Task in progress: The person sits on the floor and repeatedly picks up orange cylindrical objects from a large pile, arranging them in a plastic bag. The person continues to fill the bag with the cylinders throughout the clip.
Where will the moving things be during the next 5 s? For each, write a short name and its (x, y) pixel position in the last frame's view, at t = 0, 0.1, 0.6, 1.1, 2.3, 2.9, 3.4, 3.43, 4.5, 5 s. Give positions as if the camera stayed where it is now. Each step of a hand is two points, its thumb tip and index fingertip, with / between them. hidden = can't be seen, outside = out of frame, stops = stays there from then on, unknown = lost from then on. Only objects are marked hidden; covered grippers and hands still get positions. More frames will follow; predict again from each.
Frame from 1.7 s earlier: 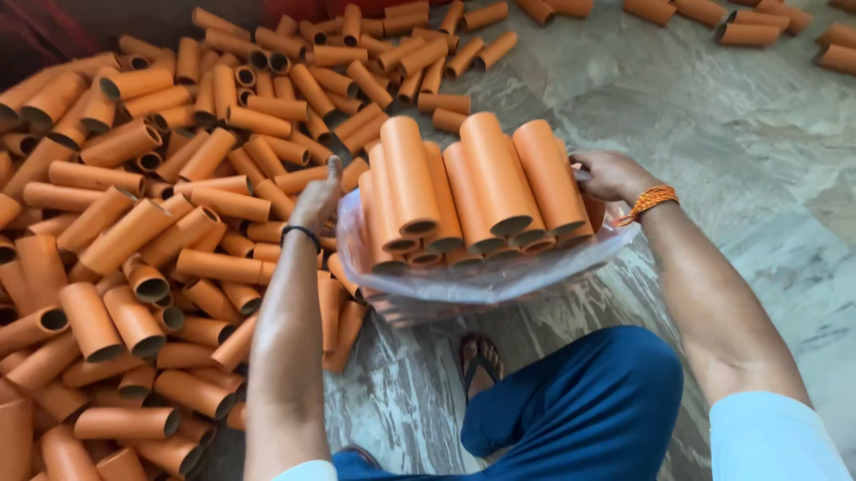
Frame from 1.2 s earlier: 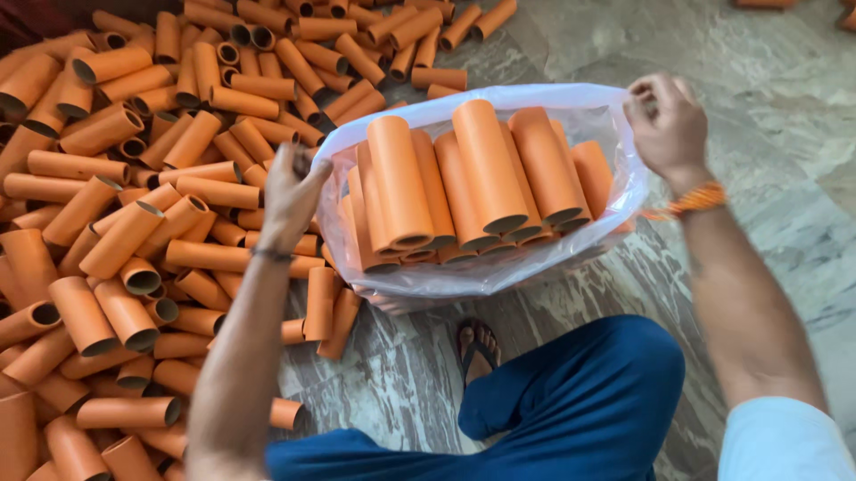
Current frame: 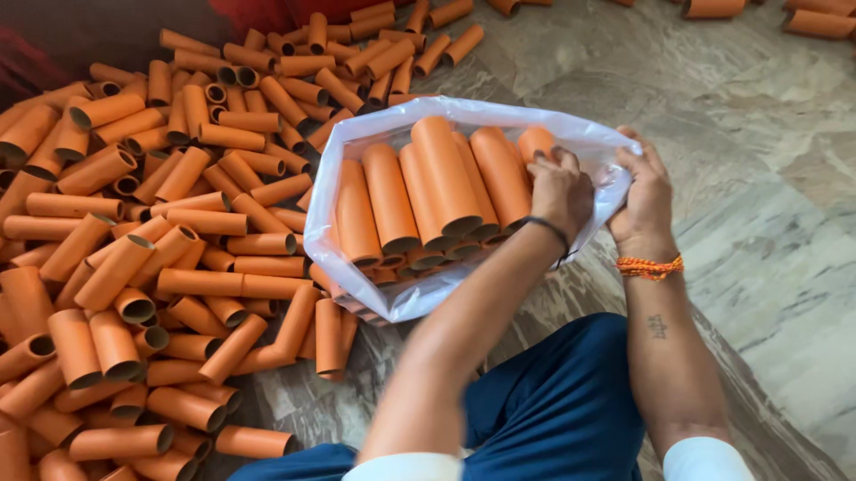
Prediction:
clear plastic bag: (461, 210) (461, 209) (463, 208) (518, 213) stops
bunch of orange tubes: (481, 180) (481, 180) (503, 177) (475, 184) hidden hidden hidden hidden hidden hidden
bunch of orange tubes: hidden hidden hidden hidden (212, 408) (288, 378) (284, 364) (284, 372) (321, 475) outside
bunch of orange tubes: hidden hidden hidden hidden (365, 357) (344, 300) (321, 251) (322, 251) (353, 375) (341, 351)
left hand: (576, 188)/(564, 166) (576, 184)/(566, 149) (503, 212)/(512, 186) (432, 250)/(420, 217) (210, 434)/(213, 422) (242, 404)/(243, 379) (258, 380)/(257, 371) (259, 392)/(258, 382) outside outside
right hand: (624, 151)/(624, 130) (620, 153)/(621, 131) (627, 152)/(626, 131) (538, 262)/(544, 244) (361, 331)/(353, 299) (353, 306)/(356, 290) (325, 264)/(328, 261) (329, 261)/(328, 262) (381, 381)/(366, 368) (356, 342)/(354, 343)

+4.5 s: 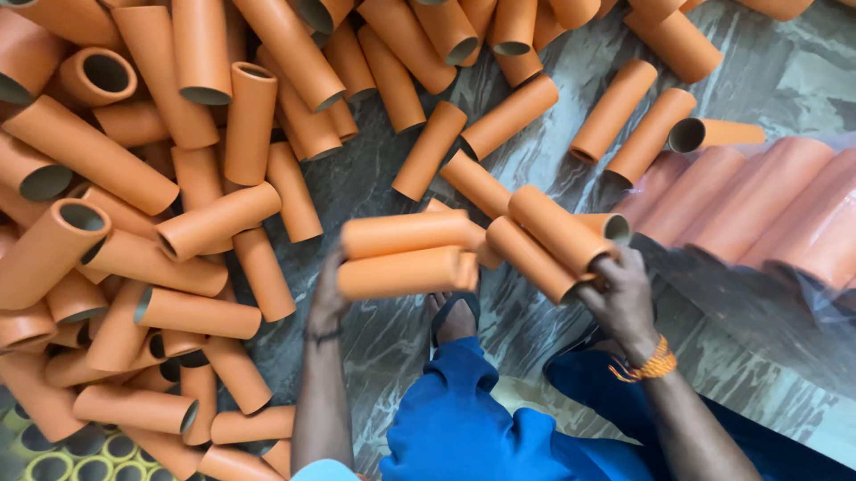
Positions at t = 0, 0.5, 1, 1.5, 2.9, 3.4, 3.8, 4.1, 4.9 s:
clear plastic bag: (752, 247) (752, 247) (752, 247) (752, 247) (752, 247) (752, 247) (752, 247) (745, 200) (756, 182)
bunch of orange tubes: (407, 254) (400, 264) (423, 143) (381, 206) (455, 183) outside outside stops
bunch of orange tubes: (551, 242) (542, 189) (502, 209) (690, 25) (696, 382) outside outside stops
left hand: (346, 248)/(363, 236) (368, 277)/(367, 258) (372, 168)/(385, 151) (376, 244)/(380, 226) (395, 222)/(397, 194) outside outside outside outside
right hand: (579, 287)/(582, 261) (583, 213)/(561, 197) (524, 235)/(510, 225) (637, 123)/(661, 91) (731, 425)/(753, 407) outside outside outside outside

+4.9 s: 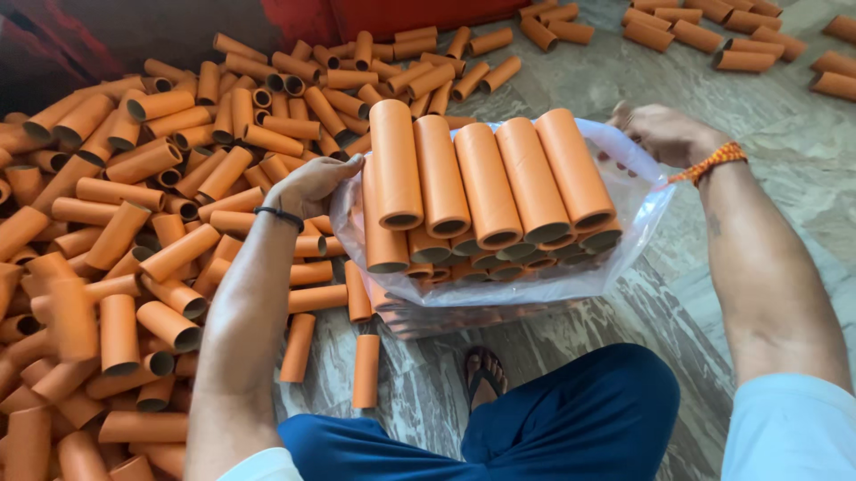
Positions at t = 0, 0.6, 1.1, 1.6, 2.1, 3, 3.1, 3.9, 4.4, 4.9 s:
clear plastic bag: (492, 234) (491, 224) (502, 215) (508, 208) (498, 229) (493, 211) (486, 207) (500, 205) (430, 271) (430, 271)
bunch of orange tubes: (412, 176) (412, 176) (412, 176) (411, 181) (425, 188) (425, 188) (425, 188) (425, 188) (425, 188) hidden
left hand: (355, 157)/(361, 174) (350, 226)/(354, 205) (342, 178)/(354, 191) (339, 144)/(340, 137) (366, 216)/(355, 171) (635, 209)/(639, 193) (641, 216)/(641, 206) (615, 222)/(626, 195) (410, 280)/(398, 260) outside
right hand: (610, 120)/(592, 140) (653, 190)/(632, 182) (578, 137)/(583, 97) (390, 186)/(377, 160) (667, 187)/(648, 185) (700, 162)/(709, 132) (703, 159)/(708, 132) (718, 154)/(716, 126) (504, 377)/(491, 355) (392, 384)/(389, 348)

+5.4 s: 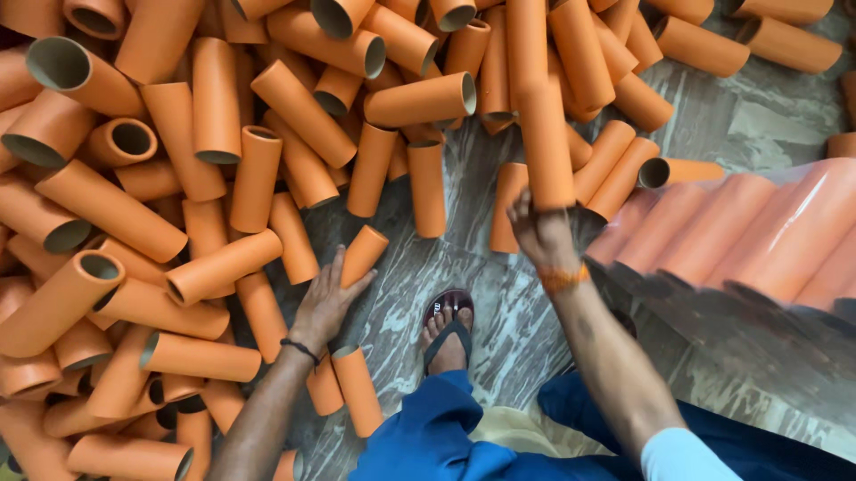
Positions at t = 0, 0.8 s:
orange tube: (360, 258) (401, 219)
orange tube: (546, 144) (584, 59)
left hand: (340, 296)/(374, 270) (379, 231)/(380, 219)
right hand: (539, 182)/(533, 185) (597, 98)/(567, 94)

